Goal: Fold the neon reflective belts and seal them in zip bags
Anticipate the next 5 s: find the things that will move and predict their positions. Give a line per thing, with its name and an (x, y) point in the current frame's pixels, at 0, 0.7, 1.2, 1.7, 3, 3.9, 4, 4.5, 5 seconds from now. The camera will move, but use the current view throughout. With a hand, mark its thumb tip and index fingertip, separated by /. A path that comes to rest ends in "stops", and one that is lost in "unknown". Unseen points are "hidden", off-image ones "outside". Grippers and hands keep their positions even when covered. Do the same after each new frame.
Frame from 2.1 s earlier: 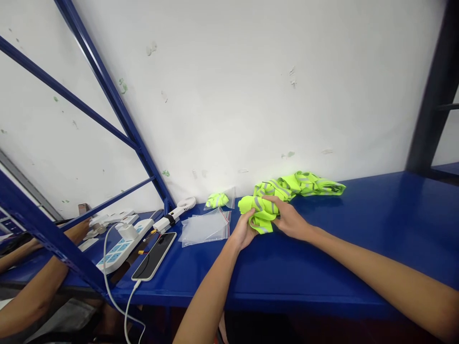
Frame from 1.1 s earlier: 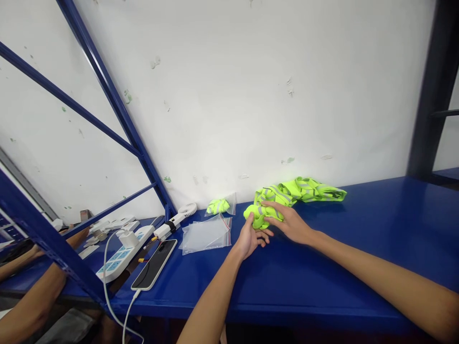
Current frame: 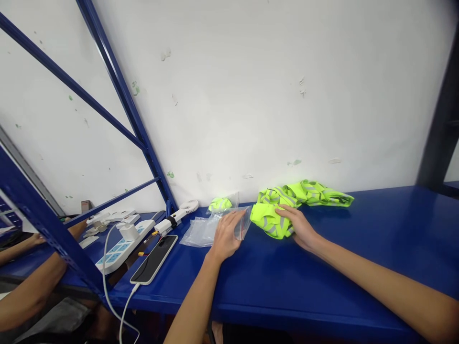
neon reflective belt: (272, 220) (274, 225) (272, 220) (274, 223) (272, 224) (258, 222) (249, 220) (247, 227) (247, 234)
clear zip bag: (229, 225) (237, 225) (237, 223) (238, 223) (246, 224) (246, 222) (249, 222) (253, 228) (254, 232)
left hand: (244, 229)/(246, 211) (261, 241)/(258, 211) (263, 239)/(257, 211) (262, 236)/(257, 210) (272, 235)/(266, 206) (275, 236)/(264, 206) (275, 236)/(268, 208) (277, 229)/(273, 205) (266, 207)/(263, 215)
right hand: (275, 208)/(272, 206) (272, 213)/(270, 215) (273, 211)/(273, 206) (273, 212)/(270, 216) (270, 217)/(271, 211) (264, 225)/(271, 220) (263, 226)/(271, 225) (272, 218)/(261, 227) (268, 221)/(264, 225)

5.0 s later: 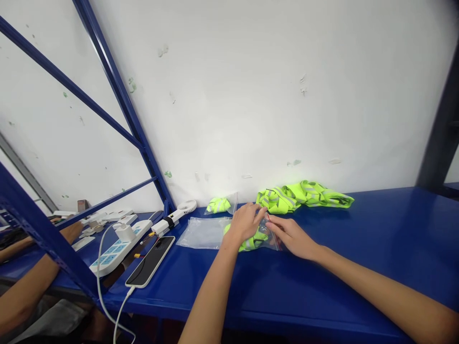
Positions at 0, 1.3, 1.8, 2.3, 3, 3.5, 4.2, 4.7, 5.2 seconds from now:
clear zip bag: (252, 236) (256, 229) (259, 229) (259, 229) (257, 230) (259, 230) (259, 233) (253, 231) (252, 228)
left hand: (265, 209)/(262, 218) (258, 208)/(258, 209) (257, 209)/(259, 209) (257, 209)/(258, 210) (257, 209)/(258, 211) (260, 212)/(261, 211) (265, 218)/(265, 218) (256, 210)/(257, 211) (248, 203)/(251, 207)
right hand: (267, 224)/(263, 228) (266, 226)/(266, 233) (267, 225)/(268, 232) (267, 227)/(268, 231) (267, 227)/(270, 232) (266, 223)/(266, 228) (268, 221)/(269, 227) (274, 236)/(276, 240) (269, 227)/(272, 236)

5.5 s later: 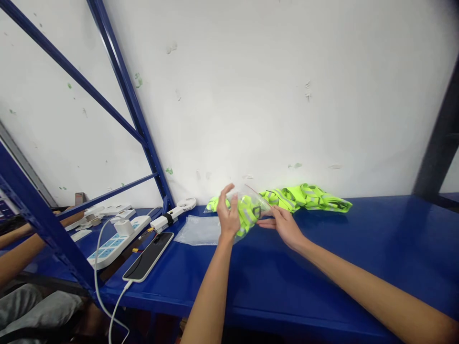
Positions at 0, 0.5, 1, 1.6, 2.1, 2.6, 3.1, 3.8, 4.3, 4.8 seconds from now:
neon reflective belt: (245, 214) (239, 203) (243, 200) stops
clear zip bag: (247, 210) (241, 203) (244, 202) stops
neon reflective belt: (280, 200) (280, 200) (274, 209) (276, 207) (270, 219) (254, 208) (265, 219) (317, 293) hidden (363, 286)
left hand: (233, 196)/(234, 189) (251, 220)/(255, 210) (258, 222)/(262, 216) (255, 223)/(254, 208) (259, 225)/(256, 207) (249, 211)/(248, 213) (258, 213)/(260, 219) (271, 182)/(262, 186) (318, 296)/(309, 225) outside/(290, 284)
right hand: (267, 207)/(265, 212) (261, 202)/(259, 197) (274, 213)/(275, 202) (283, 210)/(278, 200) (280, 207)/(271, 200) (279, 211)/(278, 205) (273, 227)/(258, 218) (307, 201)/(295, 200) (358, 176)/(332, 145) (347, 113)/(332, 118)

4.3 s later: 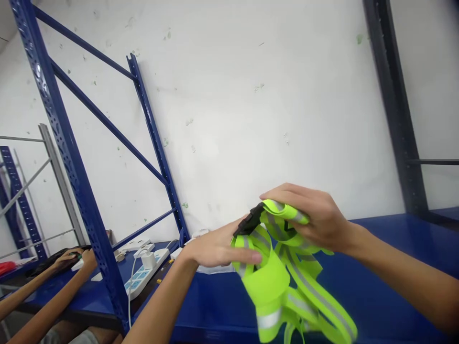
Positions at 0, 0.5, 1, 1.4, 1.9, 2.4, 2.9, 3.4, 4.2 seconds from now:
neon reflective belt: (290, 270) (289, 259) (305, 289) (297, 288) (300, 300) (294, 299) (293, 298) (289, 292) (277, 282)
left hand: (264, 258)/(271, 235) (280, 322)/(282, 285) unknown
right hand: (277, 211)/(261, 202) (287, 175)/(286, 174) (281, 220)/(278, 215) (275, 231)/(271, 221) (285, 241)/(272, 234) (276, 240)/(270, 231) (281, 243)/(274, 240) (283, 242)/(273, 228) (274, 245)/(271, 240)

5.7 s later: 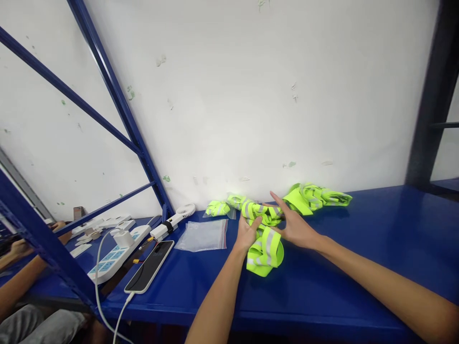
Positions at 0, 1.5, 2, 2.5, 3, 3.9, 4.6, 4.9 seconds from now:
neon reflective belt: (263, 237) (266, 220) (265, 220) (269, 213) (276, 208) (271, 216) (267, 233) (265, 232)
right hand: (273, 225)/(269, 192) (281, 218)/(263, 207) (271, 229)/(270, 196) (275, 218)/(268, 200) (282, 209)/(277, 194) (284, 223)/(268, 213) (277, 242)/(273, 241) (273, 239)/(260, 207)

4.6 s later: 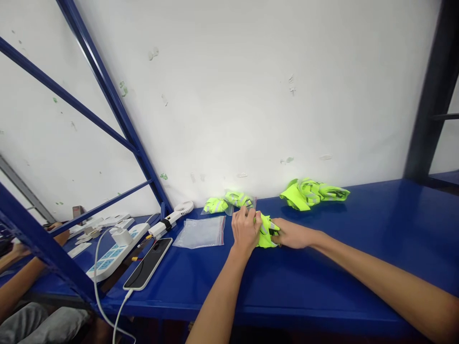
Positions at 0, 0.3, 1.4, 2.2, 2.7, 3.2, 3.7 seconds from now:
neon reflective belt: (265, 230) (262, 229) (263, 221) (261, 225) (260, 230) (273, 230) (263, 233)
left hand: (258, 213)/(256, 217) (253, 209)/(254, 214) (251, 214)/(253, 204) (257, 215)/(255, 216) (251, 215)/(253, 221) (264, 221)/(268, 216) (251, 217)/(258, 220)
right hand: (275, 239)/(270, 239) (270, 237)/(258, 205) (259, 203)/(268, 212) (262, 208)/(253, 204) (260, 218)/(256, 216) (264, 211)/(264, 209) (263, 245)/(252, 216)

